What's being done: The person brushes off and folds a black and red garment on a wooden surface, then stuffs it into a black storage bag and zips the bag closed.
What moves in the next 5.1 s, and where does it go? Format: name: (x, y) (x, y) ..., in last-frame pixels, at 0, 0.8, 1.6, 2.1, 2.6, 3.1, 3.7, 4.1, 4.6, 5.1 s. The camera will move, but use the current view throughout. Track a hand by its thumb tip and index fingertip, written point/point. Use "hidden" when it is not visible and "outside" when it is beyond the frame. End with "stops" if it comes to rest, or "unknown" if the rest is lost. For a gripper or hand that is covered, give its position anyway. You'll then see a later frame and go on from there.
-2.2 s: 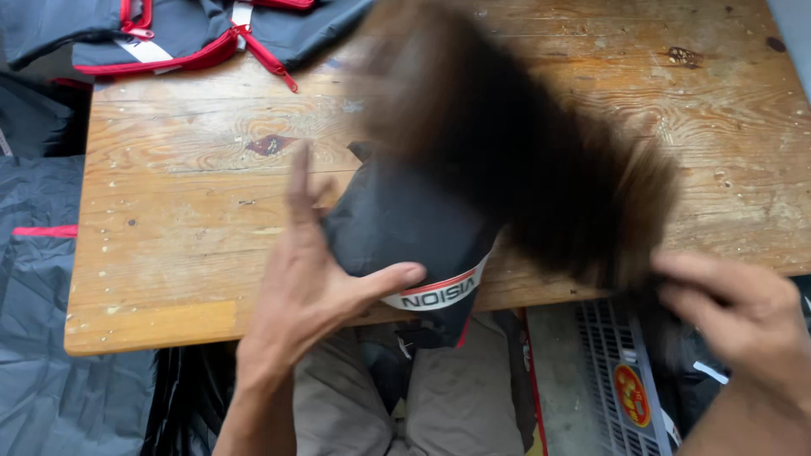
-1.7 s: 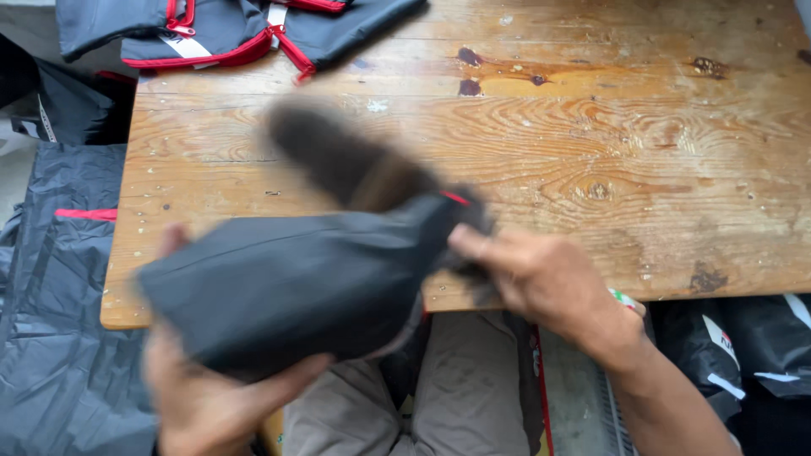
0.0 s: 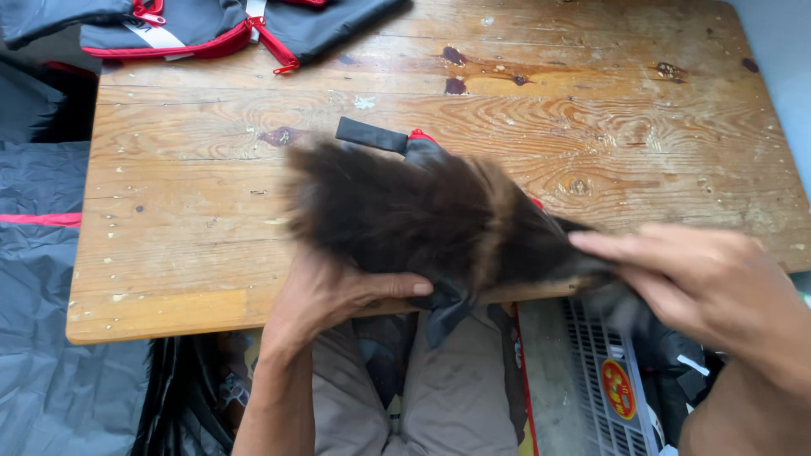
brown feather duster with green floral handle: (479, 231) (507, 386) (530, 124) stops
stuffed black pouch with red zipper: (424, 234) (446, 230) (420, 210) (388, 181) (389, 189) (404, 195) (417, 204) (412, 283) (455, 367) (647, 412)
left hand: (374, 276)/(395, 285) (415, 284)/(385, 187) (428, 225)/(330, 134) (406, 219)/(365, 164) (402, 248)/(362, 178) (402, 249)/(380, 191) (401, 285)/(377, 189) (386, 288)/(391, 245) (430, 364)/(447, 365) (618, 423)/(603, 364)
right hand: (633, 273)/(590, 242) (629, 381)/(585, 357) (444, 211)/(477, 144) (403, 254)/(416, 179) (421, 225)/(429, 168) (452, 174)/(461, 159) (436, 208)/(453, 174) (459, 267)/(444, 256) (543, 398)/(474, 331) outside/(669, 430)

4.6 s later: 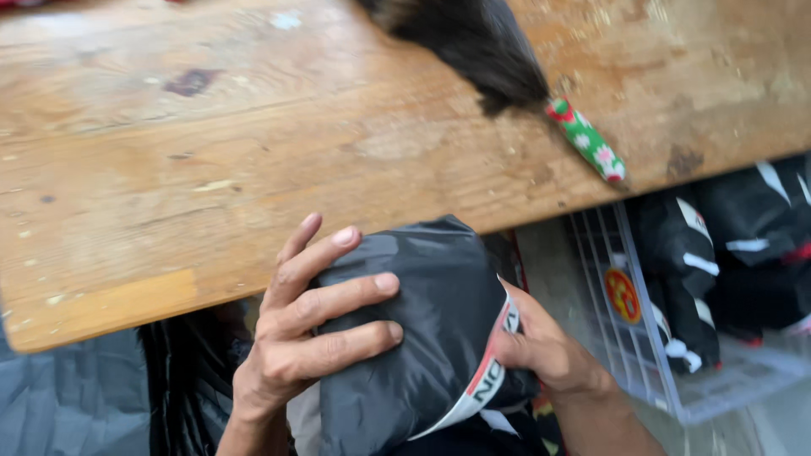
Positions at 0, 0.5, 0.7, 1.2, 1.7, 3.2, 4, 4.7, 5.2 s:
stuffed black pouch with red zipper: (412, 332) (618, 330) (713, 336) (810, 364) (771, 313) (764, 321) (765, 292) (746, 300) (765, 308)
left hand: (378, 336)/(399, 333) (603, 352)/(588, 291) (701, 333)/(702, 290) (763, 354)/outside (733, 299)/(732, 261) (720, 323)/(779, 295) (684, 315)/(739, 294) (664, 327)/(741, 302) (715, 329)/(772, 323)
right hand: (506, 354)/(440, 282) (664, 389)/(663, 343) (726, 391)/(741, 349) (797, 395)/outside (810, 353)/outside (723, 361)/(721, 368) (772, 316)/outside (709, 319)/(752, 339) (738, 307)/(771, 316)

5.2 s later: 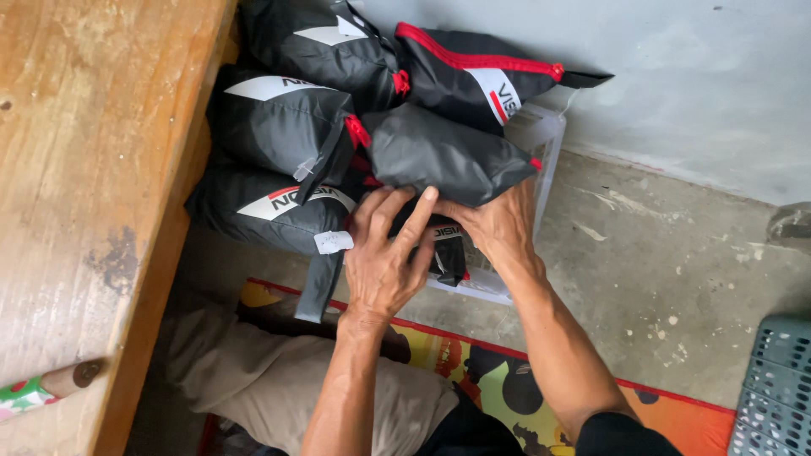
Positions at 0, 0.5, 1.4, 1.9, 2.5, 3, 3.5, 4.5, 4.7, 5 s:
brown feather duster with green floral handle: (38, 390) (38, 390) (38, 390) (38, 390) (38, 390) (38, 390) outside hidden hidden hidden
stuffed black pouch with red zipper: (446, 155) (439, 152) (419, 170) (416, 165) (405, 214) stops
left hand: (428, 232)/(438, 196) (419, 236)/(431, 188) (424, 283)/(435, 235) (402, 263)/(412, 229) (392, 295)/(397, 264) outside outside outside outside outside
right hand: (418, 195)/(460, 152) (420, 212)/(478, 146) (441, 213)/(483, 169) (425, 183)/(500, 127) (419, 258)/(541, 190) outside outside unknown

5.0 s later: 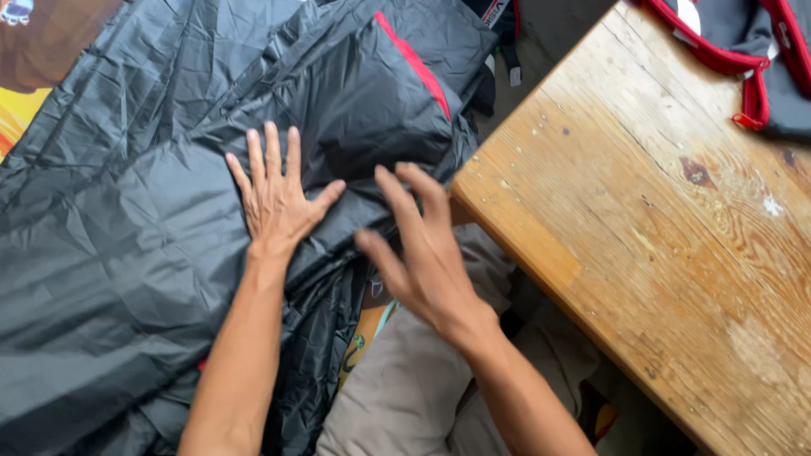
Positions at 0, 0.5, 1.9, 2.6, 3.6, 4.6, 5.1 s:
brown feather duster with green floral handle: hidden hidden (751, 449) (751, 449) hidden outside outside
folded black garment with red trim: (190, 247) (212, 214) (236, 255) (223, 251) (639, 303) outside outside
left hand: (343, 189)/(294, 137) (351, 191)/(301, 138) (330, 321)/(361, 295) (330, 301)/(349, 296) unknown
right hand: (367, 238)/(391, 178) (354, 122)/(403, 123) (498, 292)/(590, 275) (306, 334)/(367, 281) (714, 453)/(784, 449) outside outside

